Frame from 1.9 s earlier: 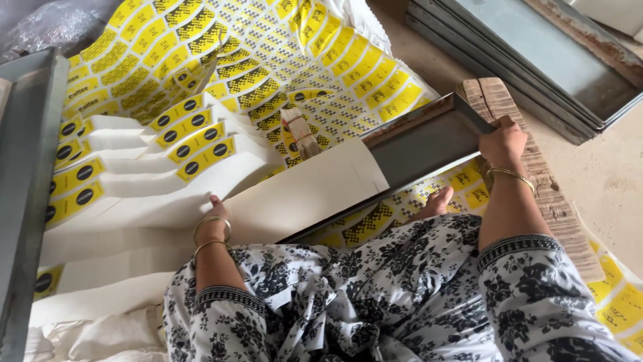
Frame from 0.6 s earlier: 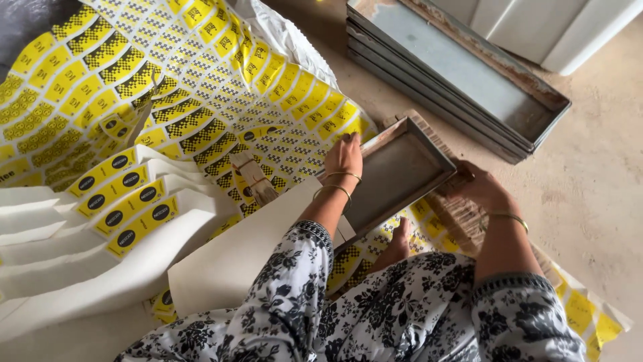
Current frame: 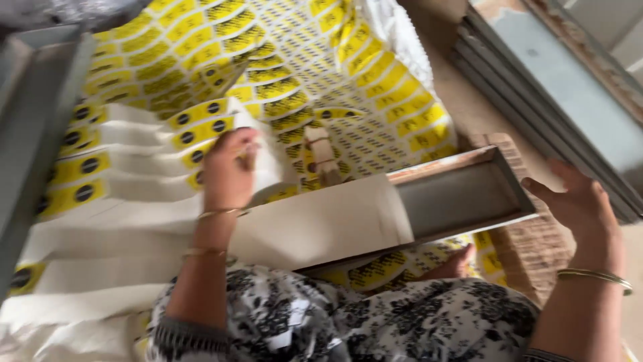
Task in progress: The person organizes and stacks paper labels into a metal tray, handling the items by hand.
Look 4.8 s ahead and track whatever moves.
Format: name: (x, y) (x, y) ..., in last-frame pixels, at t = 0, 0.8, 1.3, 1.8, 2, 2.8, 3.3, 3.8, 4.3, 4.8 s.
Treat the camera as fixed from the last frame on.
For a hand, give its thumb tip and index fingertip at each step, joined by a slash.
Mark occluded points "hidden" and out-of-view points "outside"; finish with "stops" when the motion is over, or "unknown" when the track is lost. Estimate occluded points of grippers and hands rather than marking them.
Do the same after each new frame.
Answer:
metal tray holding a row of labels: (377, 213) (398, 204) (393, 202) (402, 202) (396, 201) stops
wooden block: (517, 221) (565, 244) (563, 249) (617, 306) (585, 285) (500, 233) stops
bundle of yellow Nescafe labels: (201, 166) (201, 166) (201, 166) (201, 166) (201, 166) (201, 166) (201, 166) (228, 149) (245, 158) (238, 162)
left hand: (258, 146)/(260, 137) (454, 174)/(453, 154) (457, 145)/(461, 138) (463, 145)/(470, 135) (458, 142)/(465, 134) (286, 175)/(273, 142) (270, 150)/(260, 135) (263, 146)/(255, 136) (239, 127)/(248, 121) (232, 130)/(246, 126)
right hand: (523, 183)/(553, 160) (520, 255)/(581, 226) (522, 241)/(575, 214) (516, 267)/(564, 226) (481, 238)/(535, 203) (350, 200)/(357, 178) (305, 126)/(301, 137) (275, 91)/(276, 126) (259, 142)/(263, 138) (249, 146)/(258, 143)

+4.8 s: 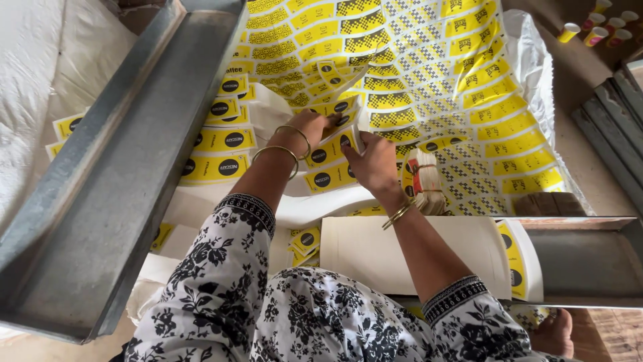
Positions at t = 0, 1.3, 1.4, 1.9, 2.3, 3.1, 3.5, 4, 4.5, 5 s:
bundle of yellow Nescafe labels: (334, 164) (372, 145) (429, 125) (474, 261) (467, 253) (465, 257) (505, 265) (468, 261) outside (273, 358)
left hand: (322, 126)/(335, 124) (255, 120)/(246, 87) (254, 121)/(245, 88) (451, 238)/(448, 238) (449, 252)/(436, 241) (447, 243)/(442, 240) (379, 208)/(376, 201) (449, 266)/(438, 224) outside/(279, 326) outside/(227, 312)
right hand: (342, 148)/(350, 146) (374, 142)/(397, 133) (421, 130)/(449, 119) (478, 249)/(475, 235) (454, 251)/(448, 253) (475, 240)/(458, 248) (508, 242)/(482, 235) (483, 251)/(440, 233) outside/(298, 342) outside/(293, 326)

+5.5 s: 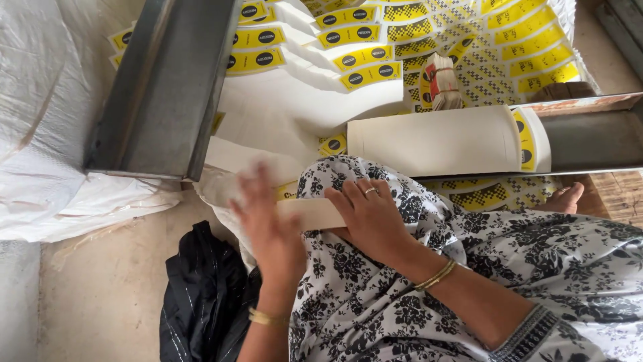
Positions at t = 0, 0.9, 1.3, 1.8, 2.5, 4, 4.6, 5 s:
bundle of yellow Nescafe labels: (316, 213) (335, 214) (327, 204) (326, 200) (344, 205) (582, 120) (506, 134) (511, 153)
left hand: (288, 204)/(270, 169) (333, 199)/(311, 166) (308, 214)/(321, 179) (262, 206)/(278, 177) (340, 169)/(337, 159) (581, 140)/(575, 125) (516, 131)/(520, 111) (539, 171)/(524, 122)
right hand: (330, 229)/(329, 190) (333, 242)/(330, 178) (343, 218)/(341, 182) (335, 214)/(337, 175) (339, 220)/(350, 179) (598, 114)/(626, 115) (522, 137)/(545, 135) (535, 130)/(537, 126)

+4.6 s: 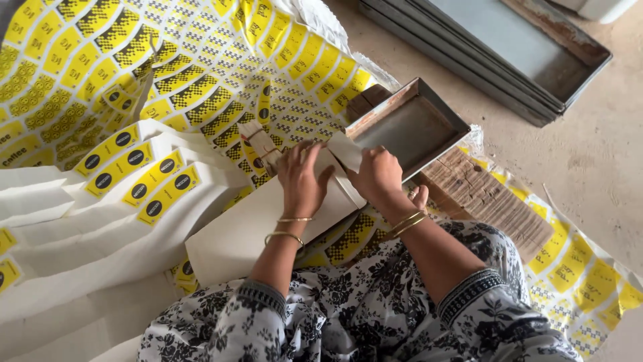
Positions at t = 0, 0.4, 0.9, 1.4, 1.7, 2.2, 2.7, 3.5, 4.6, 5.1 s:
bundle of yellow Nescafe labels: (347, 161) (358, 177) (351, 175) (349, 173) (352, 177) stops
left hand: (337, 174)/(330, 156) (368, 208)/(333, 170) (369, 203)/(340, 167) (383, 199)/(354, 157) (359, 214)/(333, 173) (364, 212)/(340, 168) (362, 199)/(337, 162) (301, 204)/(275, 178) (157, 188)/(153, 120) (144, 188)/(138, 123)
right hand: (349, 171)/(368, 158) (354, 163)/(357, 153) (354, 167)/(348, 153) (361, 165)/(348, 155) (353, 171)/(346, 153) (355, 174)/(347, 155) (364, 174)/(346, 154) (374, 184)/(355, 167) (336, 166)/(336, 146) (220, 178)/(216, 169)

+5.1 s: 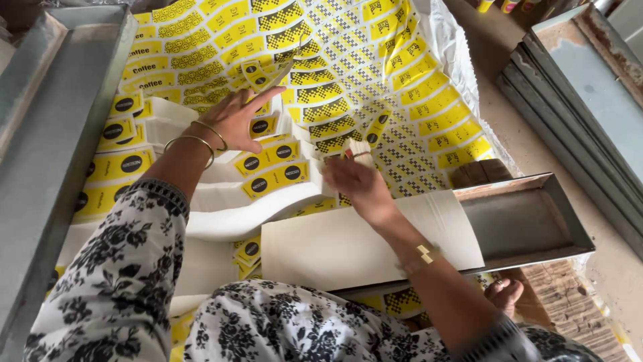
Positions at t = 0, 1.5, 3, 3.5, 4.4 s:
bundle of yellow Nescafe labels: (256, 119) (244, 120) (252, 121) (252, 123) (234, 113)
left hand: (256, 152)/(282, 89) (182, 128)/(153, 99) (238, 166)/(217, 123) (129, 78)/(113, 65) (212, 132)/(205, 103)
right hand: (334, 174)/(330, 162) (256, 84)/(279, 100) (260, 88)/(296, 106) (261, 90)/(295, 109) (225, 82)/(262, 87)

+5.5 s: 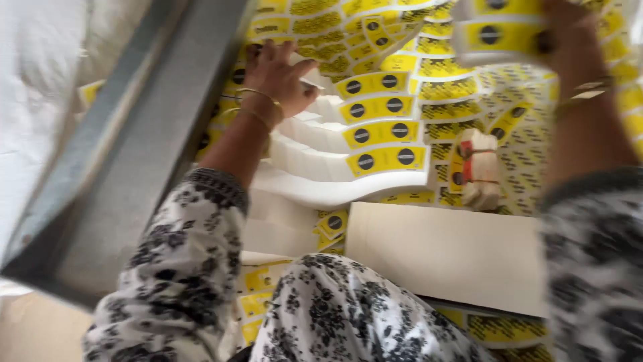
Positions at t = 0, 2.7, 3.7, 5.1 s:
bundle of yellow Nescafe labels: (502, 25) (373, 336) outside outside
left hand: (315, 90)/(315, 63) (192, 179)/(198, 161) outside/(380, 359) outside
right hand: (485, 64)/(498, 47) outside/(390, 325) outside/(396, 337) outside/(423, 344)

